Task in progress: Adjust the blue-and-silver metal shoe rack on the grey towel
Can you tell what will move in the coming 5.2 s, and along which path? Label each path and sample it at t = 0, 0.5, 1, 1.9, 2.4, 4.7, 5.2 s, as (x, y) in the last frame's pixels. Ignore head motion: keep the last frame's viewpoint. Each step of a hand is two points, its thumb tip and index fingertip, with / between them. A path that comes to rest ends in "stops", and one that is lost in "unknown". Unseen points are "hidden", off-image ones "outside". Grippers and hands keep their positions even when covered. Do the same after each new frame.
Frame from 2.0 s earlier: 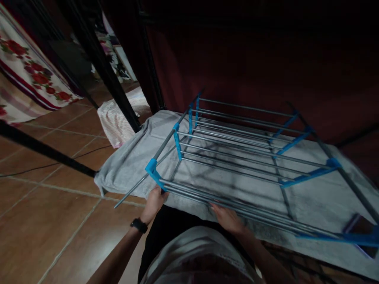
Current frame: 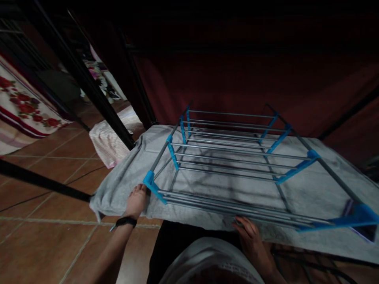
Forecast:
blue-and-silver metal shoe rack: (226, 164) (226, 164) (226, 164) (226, 164) (226, 164) (226, 164) (234, 156)
silver metal rod: (162, 169) (170, 181) (184, 202) (234, 205) (229, 202) (241, 201) (242, 200)
right hand: (243, 235)/(233, 226) (232, 230)/(220, 227) (220, 221)/(215, 208) (279, 210)/(270, 205) (273, 210)/(271, 207) (286, 208)/(274, 204) outside/(372, 221)

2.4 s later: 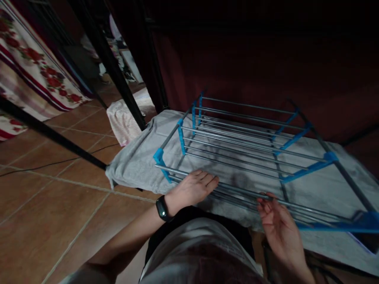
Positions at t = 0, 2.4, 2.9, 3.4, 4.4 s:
blue-and-silver metal shoe rack: (236, 156) (236, 156) (242, 147) (239, 147) (232, 153)
silver metal rod: (231, 188) (240, 187) (244, 187) (249, 187) (239, 187)
right hand: (274, 201)/(272, 199) (288, 201)/(276, 196) outside outside/(374, 212) (268, 203)/(259, 189)

